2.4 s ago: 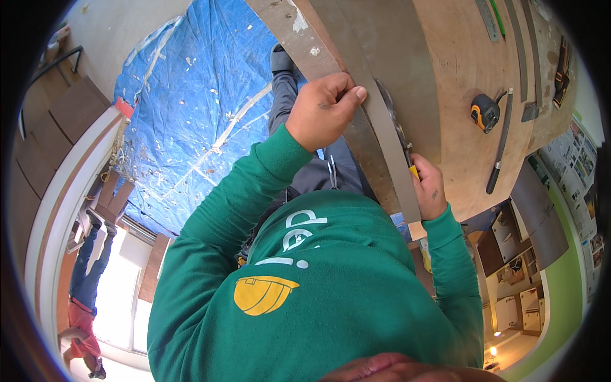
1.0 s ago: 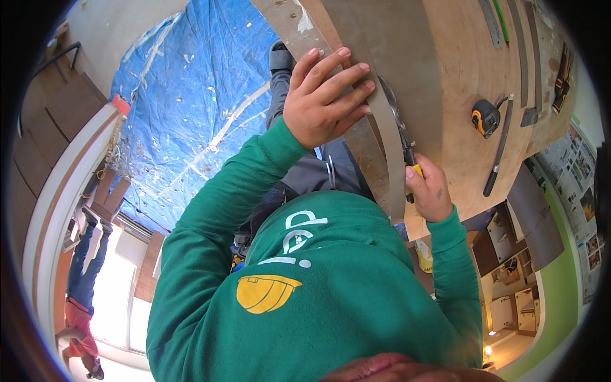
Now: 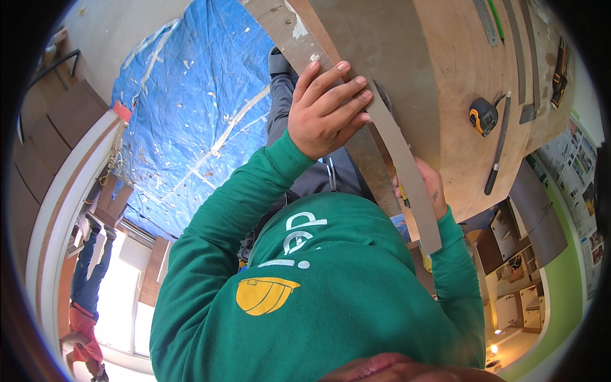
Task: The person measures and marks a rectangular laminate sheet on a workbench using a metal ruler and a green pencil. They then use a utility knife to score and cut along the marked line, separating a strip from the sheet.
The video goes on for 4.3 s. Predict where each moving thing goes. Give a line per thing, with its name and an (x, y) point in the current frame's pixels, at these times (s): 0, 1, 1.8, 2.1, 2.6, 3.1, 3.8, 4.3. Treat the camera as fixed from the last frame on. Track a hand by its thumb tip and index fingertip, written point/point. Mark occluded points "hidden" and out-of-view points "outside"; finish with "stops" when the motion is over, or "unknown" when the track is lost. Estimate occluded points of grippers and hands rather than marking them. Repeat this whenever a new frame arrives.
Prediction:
right hand: (401, 172)/(397, 165) (399, 170)/(399, 165) (397, 168)/(396, 163) (398, 167)/(396, 162) (398, 164)/(396, 158) (400, 167)/(401, 162) (404, 163)/(398, 161) (403, 160)/(398, 159)

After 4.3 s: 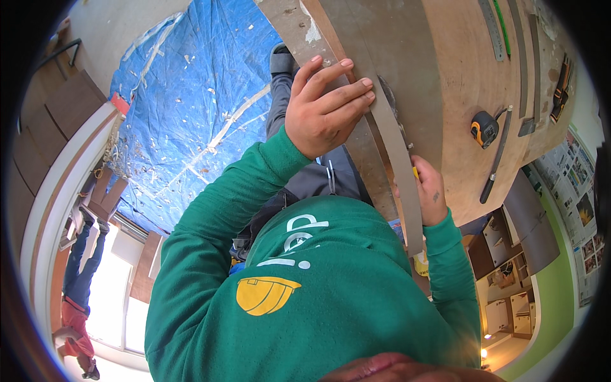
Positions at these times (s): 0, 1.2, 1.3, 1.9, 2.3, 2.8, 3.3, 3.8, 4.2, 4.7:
left hand: (355, 106)/(370, 97) (360, 119)/(373, 111) (360, 120)/(373, 111) (359, 107)/(366, 91) (360, 108)/(366, 93) (362, 112)/(370, 98) (365, 117)/(371, 102) (360, 109)/(363, 87) (356, 89)/(357, 67) (350, 82)/(356, 66)

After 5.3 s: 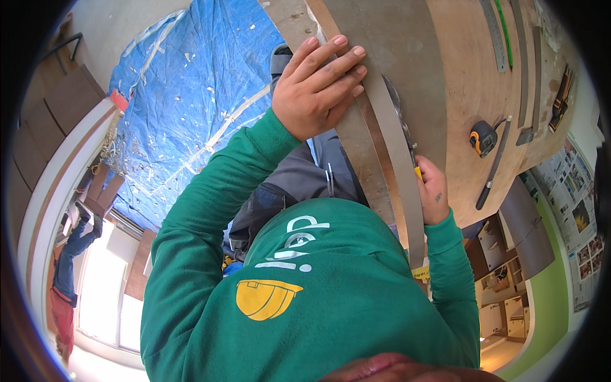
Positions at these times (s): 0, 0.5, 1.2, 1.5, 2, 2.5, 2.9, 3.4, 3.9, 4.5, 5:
yellow-handled tin snips: (411, 143) (409, 140) (408, 137) (407, 135) (406, 131) (409, 131) (409, 131) (410, 129) (409, 123) stops
gray-brown laminate sheet: (399, 70) (399, 69) (399, 66) (399, 65) (397, 62) (395, 59) (390, 51) (389, 48) (388, 46) stops
right hand: (405, 169)/(403, 164) (406, 166)/(404, 160) (404, 163)/(405, 159) (402, 161)/(402, 156) (401, 157)/(401, 154) (404, 155)/(401, 160) (403, 156)/(400, 158) (405, 157)/(400, 157) (403, 151)/(397, 149) stops

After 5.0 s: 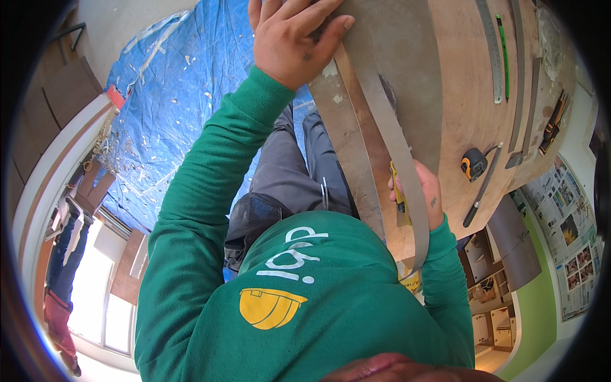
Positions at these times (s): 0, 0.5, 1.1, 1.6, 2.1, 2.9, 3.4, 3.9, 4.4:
yellow-handled tin snips: (404, 144) (405, 151) (403, 147) (402, 145) (405, 143) (406, 138) (406, 135) (406, 132) (406, 128)
gray-brown laminate sheet: (395, 74) (394, 74) (395, 74) (395, 73) (395, 70) (395, 66) (395, 65) (395, 62) (395, 60)
right hand: (396, 176)/(392, 167) (398, 178)/(393, 177) (397, 173)/(392, 170) (396, 172)/(395, 166) (396, 169)/(392, 168) (399, 166)/(393, 163) (400, 163)/(393, 161) (401, 160)/(394, 159) (402, 155)/(393, 155)

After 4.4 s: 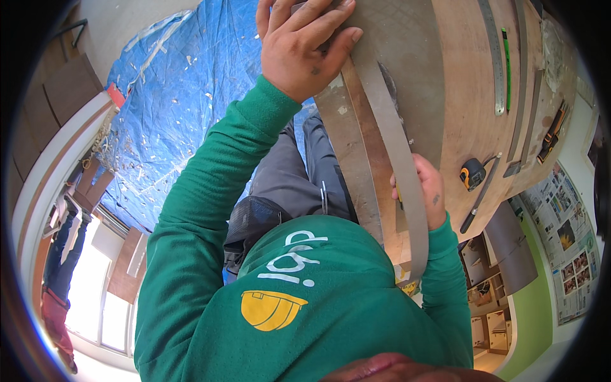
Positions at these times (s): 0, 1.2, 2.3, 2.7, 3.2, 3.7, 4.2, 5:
yellow-handled tin snips: (408, 138) (408, 131) (406, 123) (408, 119) (406, 121) (404, 116) (404, 112) (404, 111)
gray-brown laminate sheet: (401, 74) (402, 69) (402, 65) (402, 63) (393, 43) (392, 37) stops
right hand: (403, 165)/(394, 164) (402, 160)/(394, 159) (401, 149)/(396, 149) (400, 147)/(395, 150) (399, 152)/(392, 149) (395, 153)/(393, 147) (397, 146)/(390, 144) (398, 141)/(391, 140)

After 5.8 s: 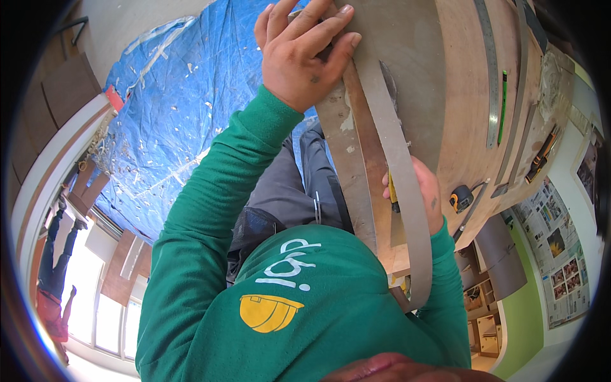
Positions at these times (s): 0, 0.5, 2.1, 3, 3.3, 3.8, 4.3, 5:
yellow-handled tin snips: (405, 138) (407, 134) (406, 129) (405, 117) (407, 117) (406, 113) (406, 108) (399, 111)
gray-brown laminate sheet: (402, 77) (403, 75) (403, 73) (403, 66) (403, 65) (403, 64) (403, 62) (403, 53)
right hand: (400, 167)/(389, 165) (399, 164)/(391, 164) (400, 158)/(391, 161) (398, 147)/(392, 148) (399, 146)/(396, 148) (400, 142)/(397, 145) stops

